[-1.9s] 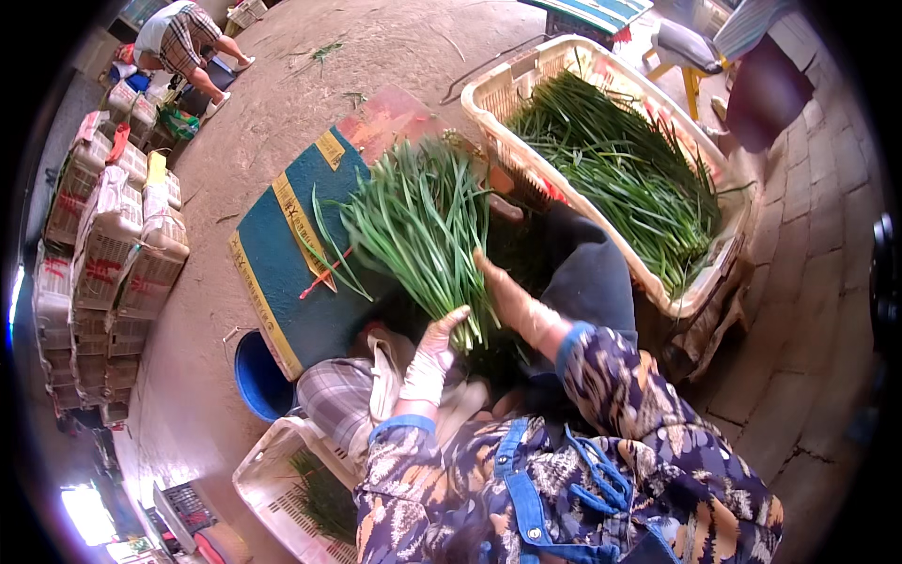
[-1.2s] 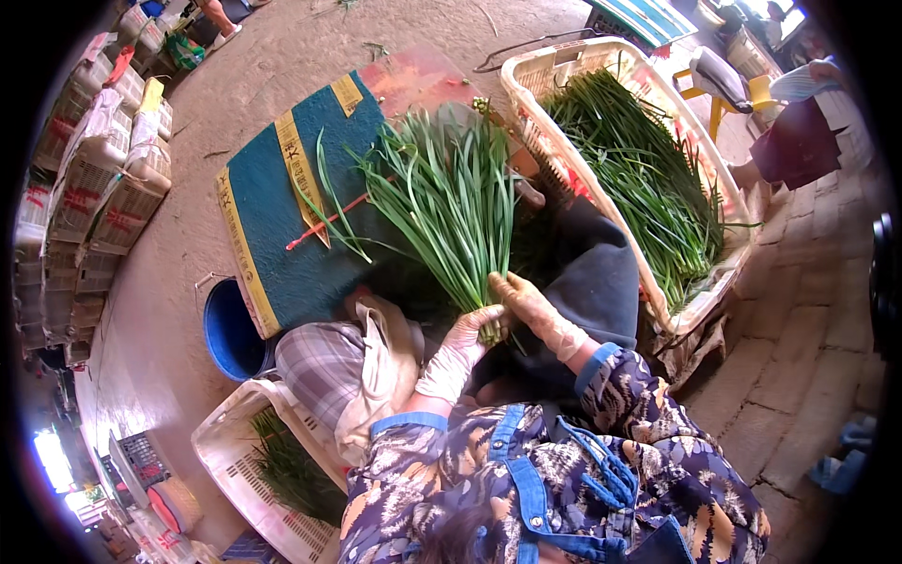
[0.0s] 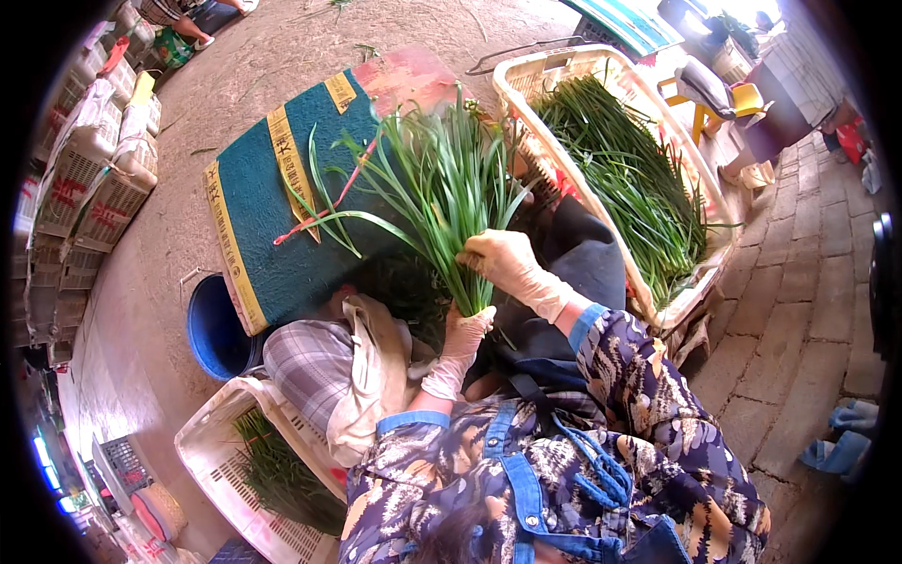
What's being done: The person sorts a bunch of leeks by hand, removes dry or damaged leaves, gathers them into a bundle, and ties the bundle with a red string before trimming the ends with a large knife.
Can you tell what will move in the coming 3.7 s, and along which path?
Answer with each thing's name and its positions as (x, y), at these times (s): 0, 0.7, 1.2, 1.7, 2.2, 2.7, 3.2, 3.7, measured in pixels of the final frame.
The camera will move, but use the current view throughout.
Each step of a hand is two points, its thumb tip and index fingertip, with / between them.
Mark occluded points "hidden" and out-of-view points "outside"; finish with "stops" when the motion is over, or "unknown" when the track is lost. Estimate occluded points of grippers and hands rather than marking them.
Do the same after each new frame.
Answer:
bunch of green leeks: (454, 204) (452, 195) (461, 192) (474, 203) (483, 192) (486, 196) (503, 197) (353, 240)
left hand: (495, 308)/(481, 296) (488, 310)/(468, 285) (480, 309)/(455, 281) (488, 311)/(464, 278) (481, 314)/(459, 276) (476, 313)/(453, 276) (431, 292)/(441, 246) (222, 328)/(241, 283)
right hand: (465, 258)/(472, 252) (463, 303)/(460, 285) (432, 214)/(434, 209) (501, 135)/(495, 122) (447, 239)/(460, 233) (453, 252)/(452, 216) (476, 246)/(494, 244) (535, 300)/(540, 289)

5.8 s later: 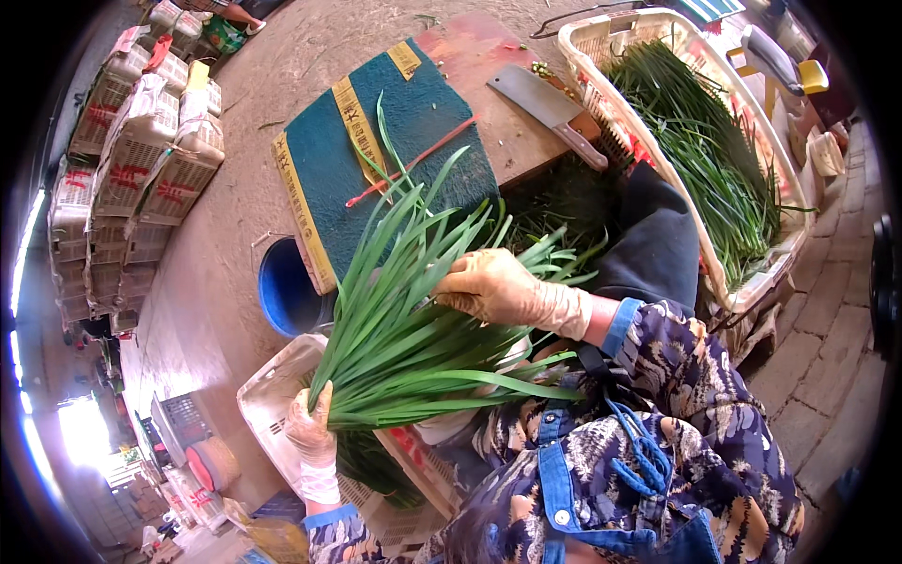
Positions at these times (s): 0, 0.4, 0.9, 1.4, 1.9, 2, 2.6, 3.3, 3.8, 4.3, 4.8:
bunch of green leeks: (409, 331) (412, 322) (398, 316) (397, 311) (405, 308) (389, 307) (399, 297) (394, 300) (405, 300) stops
left hand: (320, 409)/(326, 383) (333, 417)/(319, 390) (339, 419)/(322, 389) (340, 418)/(323, 387) stops
right hand: (446, 296)/(444, 287) (592, 214)/(585, 219) (561, 279)/(560, 267) (535, 267)/(527, 266) (492, 280)/(489, 277) (513, 246)/(507, 255) (448, 240)/(449, 229) (535, 293)/(531, 285) (538, 320)/(525, 304) (509, 326)/(504, 316) (500, 356)/(484, 345)

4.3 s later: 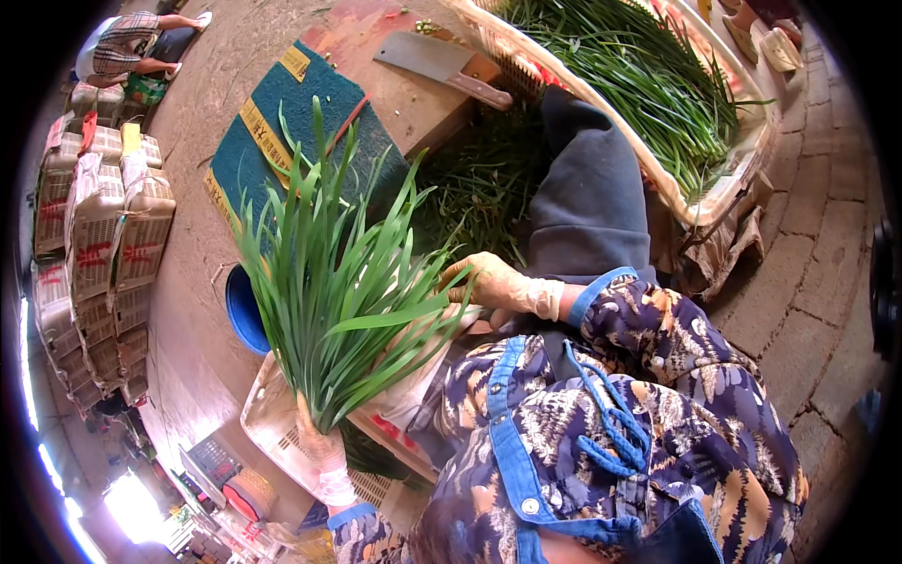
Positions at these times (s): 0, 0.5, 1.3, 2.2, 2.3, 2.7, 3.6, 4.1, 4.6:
bunch of green leeks: (338, 299) (337, 298) (252, 266) (305, 66) (236, 108) (253, 176) (280, 173) (287, 162) (280, 170)
left hand: (328, 418)/(298, 393) (325, 418)/(297, 390) (188, 407)/(135, 381) (289, 210)/(273, 195) (293, 215)/(278, 201) (291, 218)/(291, 218) (251, 206)/(234, 187) (277, 186)/(262, 162) (272, 198)/(258, 179)
right hand: (448, 295)/(443, 285) (435, 331)/(421, 322) (489, 182)/(475, 159) (304, 151)/(313, 132) (259, 169)/(263, 143) (299, 221)/(299, 170) (666, 138)/(705, 126) (678, 137)/(696, 126) (712, 105)/(712, 102)

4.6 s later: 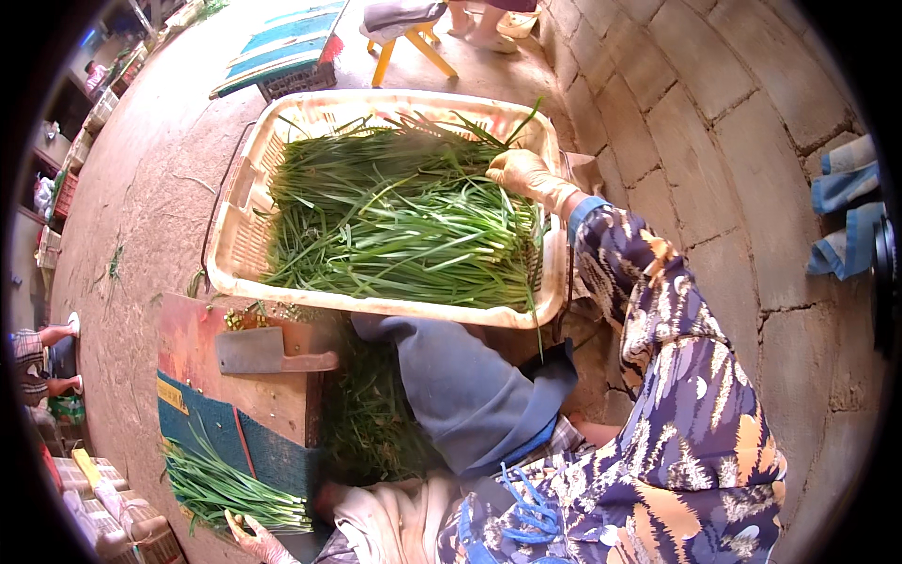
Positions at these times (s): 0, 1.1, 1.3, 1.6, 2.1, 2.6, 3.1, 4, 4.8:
bunch of green leeks: hidden hidden (427, 245) (427, 230) (464, 234) (457, 223) (461, 221) (493, 249) (511, 281)
left hand: (245, 517)/(224, 509) (257, 506)/(237, 495) (258, 511)/(239, 500) (257, 497)/(239, 485) (254, 506)/(236, 495) (251, 504)/(234, 493) (249, 509)/(231, 499) (520, 377)/(513, 354) (544, 341)/(545, 333)
right hand: (490, 178)/(489, 169) (485, 192)/(500, 169) (475, 275)/(481, 215) (484, 236)/(487, 211) (550, 257)/(534, 198) (542, 245)/(514, 188) (554, 243)/(531, 183) (560, 284)/(550, 293) (555, 349)/(543, 342)

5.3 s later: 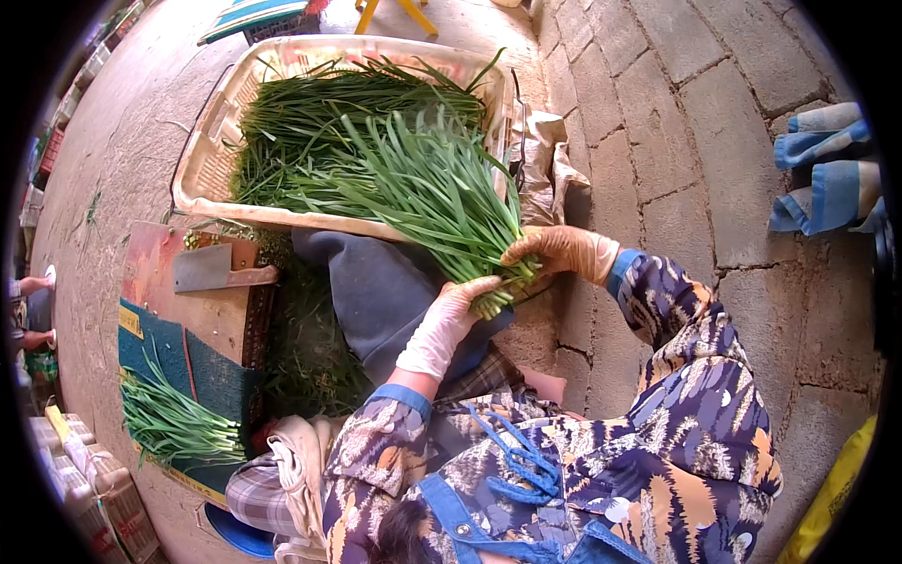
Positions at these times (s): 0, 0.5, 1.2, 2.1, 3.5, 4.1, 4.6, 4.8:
bunch of green leeks: (451, 209) (474, 179) (537, 80) (192, 335) (157, 484) (210, 469) (200, 456) (191, 449)
left hand: (492, 278)/(497, 274) (461, 278)/(469, 276) (454, 247)/(432, 224) (269, 375)/(250, 346) (127, 493)/(127, 483) (183, 522)/(181, 512) (183, 501)/(175, 483) (181, 508)/(169, 486)
right hand: (508, 257)/(502, 259) (531, 224)/(521, 221) (561, 178)/(540, 155) (219, 375)/(206, 324) (192, 384)/(187, 367) (294, 394)/(294, 381) (192, 414)/(188, 403) (184, 378)/(186, 379)

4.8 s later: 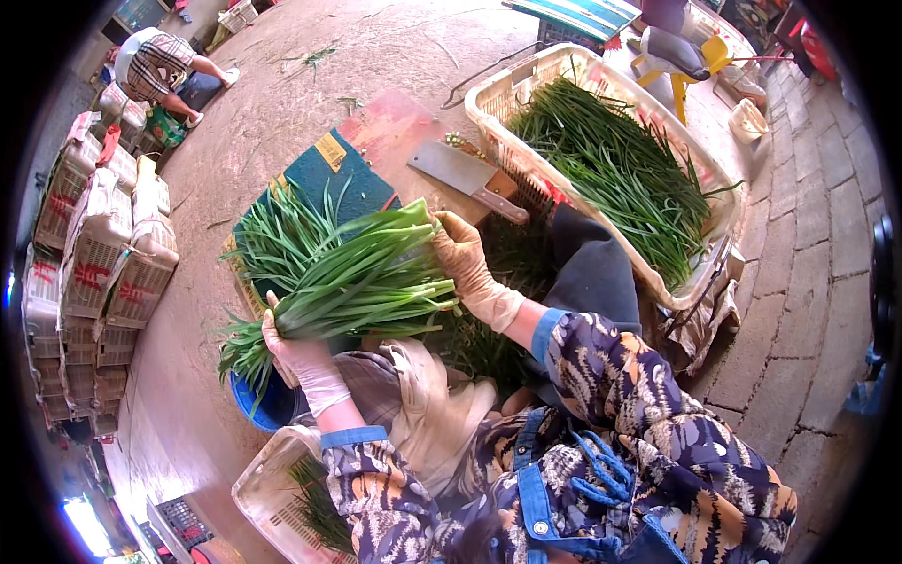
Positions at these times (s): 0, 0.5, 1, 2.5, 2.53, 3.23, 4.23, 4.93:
bunch of green leeks: (350, 279) (339, 326) (351, 326) (335, 332) (337, 330) (336, 334) (351, 311) (330, 292)
left hand: (265, 315)/(271, 289) (248, 340)/(253, 321) (257, 320)/(259, 294) (240, 344)/(238, 321) (241, 343)/(239, 319) (239, 348)/(235, 324) (265, 320)/(276, 309) (267, 334)/(278, 310)
right hand: (425, 223)/(416, 226) (494, 286)/(491, 272) (473, 285)/(476, 280) (411, 315)/(408, 299) (413, 311)/(411, 299) (440, 302)/(439, 309) (466, 284)/(472, 289) (464, 265)/(467, 274)

